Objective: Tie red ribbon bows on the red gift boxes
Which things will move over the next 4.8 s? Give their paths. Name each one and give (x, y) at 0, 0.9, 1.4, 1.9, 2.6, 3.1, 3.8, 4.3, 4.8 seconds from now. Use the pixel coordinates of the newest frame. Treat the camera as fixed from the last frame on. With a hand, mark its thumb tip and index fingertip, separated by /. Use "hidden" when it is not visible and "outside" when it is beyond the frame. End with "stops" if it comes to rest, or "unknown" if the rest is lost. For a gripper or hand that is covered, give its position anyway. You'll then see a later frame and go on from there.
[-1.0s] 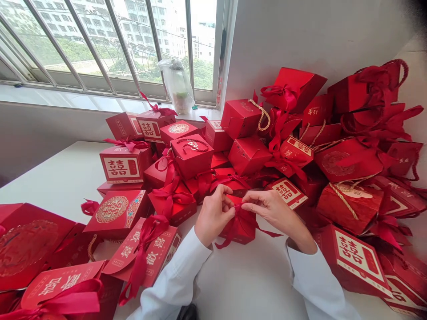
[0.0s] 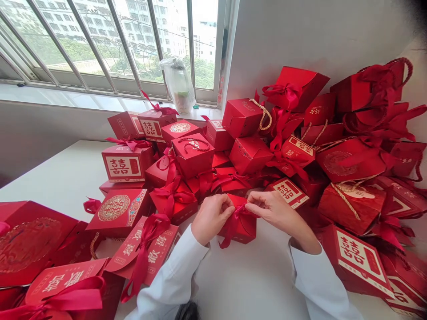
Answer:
small red gift box: (240, 223) (240, 222) (246, 225) (247, 224) (243, 222) (246, 232) (240, 220) (242, 222) (242, 225)
red satin ribbon: (240, 210) (239, 211) (246, 208) (248, 207) (242, 212) (246, 220) (239, 210) stops
left hand: (233, 207)/(232, 214) (226, 208)/(227, 217) (248, 210)/(246, 212) (246, 209)/(244, 212) (232, 211)/(226, 216) (229, 214)/(226, 216) (225, 203)/(233, 193) (236, 209)/(237, 211) (231, 210)/(233, 209)
right hand: (248, 204)/(252, 213) (256, 200)/(261, 209) (248, 205)/(252, 210) (250, 202)/(253, 207) (250, 204)/(254, 208) (258, 216)/(266, 222) (250, 212)/(255, 216) (248, 202)/(251, 205) (251, 204)/(255, 207)

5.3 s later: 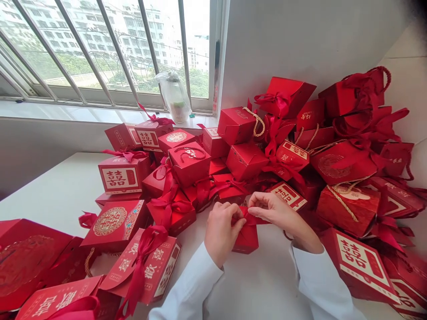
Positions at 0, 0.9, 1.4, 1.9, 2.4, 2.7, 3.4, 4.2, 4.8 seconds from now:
small red gift box: (246, 234) (242, 235) (244, 236) (241, 237) (234, 244) (232, 243) (236, 247) stops
red satin ribbon: (246, 216) (245, 213) (246, 218) (243, 220) (236, 231) (236, 233) (240, 236) stops
left hand: (244, 220)/(243, 224) (242, 213)/(238, 219) (241, 214)/(237, 222) (233, 217)/(227, 219) (227, 212)/(230, 214) (228, 212)/(232, 214) (236, 234)/(237, 236) (236, 235)/(235, 238) (235, 236)/(233, 238)
right hand: (248, 210)/(250, 213) (252, 217)/(253, 214) (256, 241)/(257, 242) (248, 219)/(245, 205) (245, 223)/(249, 228) (245, 233)/(240, 227) (244, 233)/(247, 238) (247, 228)/(255, 236) (244, 230)/(251, 242)

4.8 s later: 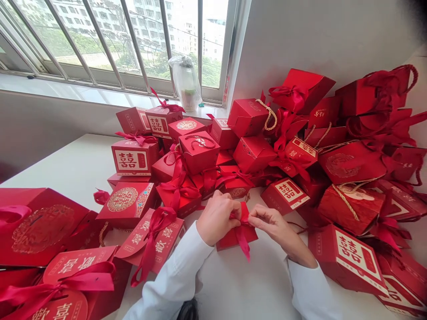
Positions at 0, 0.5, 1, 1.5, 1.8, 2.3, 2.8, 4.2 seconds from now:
left hand: (238, 222)/(237, 224) (237, 224)/(235, 211) (220, 230)/(217, 235) (214, 232)/(208, 243) (206, 236)/(208, 244) (238, 232)/(239, 232) (230, 225)/(231, 228) (234, 224)/(235, 223)

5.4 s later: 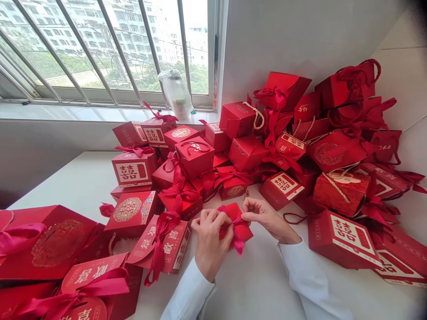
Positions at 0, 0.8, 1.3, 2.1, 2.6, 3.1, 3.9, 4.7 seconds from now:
small red gift box: (235, 226) (234, 227) (232, 228) (233, 229) (232, 228) (229, 230) (235, 239) (235, 239)
red satin ribbon: (236, 222) (236, 224) (232, 226) (234, 226) (233, 225) (230, 224) (236, 232) (236, 229)
left hand: (228, 224)/(231, 229) (232, 225)/(232, 224) (234, 239)/(239, 237) (227, 224)/(231, 227) (226, 224)/(230, 228) (219, 231)/(217, 223) (224, 232)/(222, 223) (219, 222)/(219, 232)
right hand: (240, 216)/(247, 216) (242, 213)/(245, 212) (241, 217)/(244, 215) (238, 227)/(246, 233) (240, 218)/(251, 226) (239, 216)/(251, 222) (241, 215)/(247, 210) (243, 218)/(245, 210)

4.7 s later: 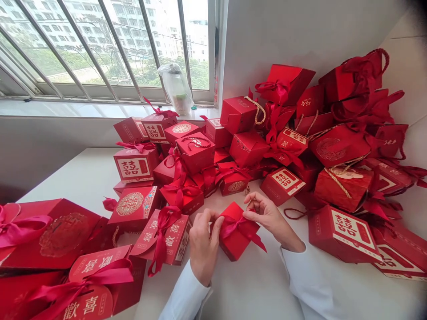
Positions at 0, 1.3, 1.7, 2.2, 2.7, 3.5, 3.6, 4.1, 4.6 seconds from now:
left hand: (220, 216)/(220, 225) (227, 237)/(230, 233) (241, 262)/(246, 265) (226, 217)/(230, 214) (233, 216)/(228, 224) (235, 217)/(227, 225) (235, 217)/(227, 225) (236, 217)/(226, 226) (232, 221)/(225, 228)
right hand: (243, 212)/(246, 204) (259, 222)/(259, 222) (251, 254)/(246, 254) (258, 228)/(259, 212) (258, 231)/(253, 223) (236, 256)/(225, 254) (236, 258)/(225, 257) (258, 241)/(257, 222) (250, 213)/(256, 219)

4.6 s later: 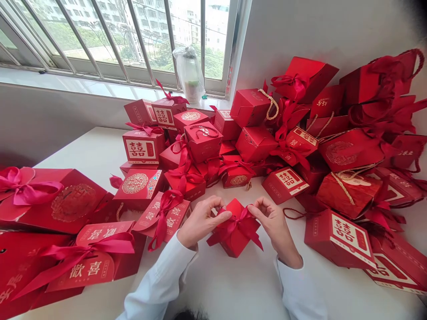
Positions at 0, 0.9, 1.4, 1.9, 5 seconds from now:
left hand: (232, 211)/(224, 217) (223, 208)/(219, 202) (225, 242)/(220, 238) (246, 271)/(229, 196) unknown
right hand: (249, 206)/(255, 212) (259, 213)/(254, 221) (260, 231)/(256, 237) (258, 240)/(257, 242) unknown

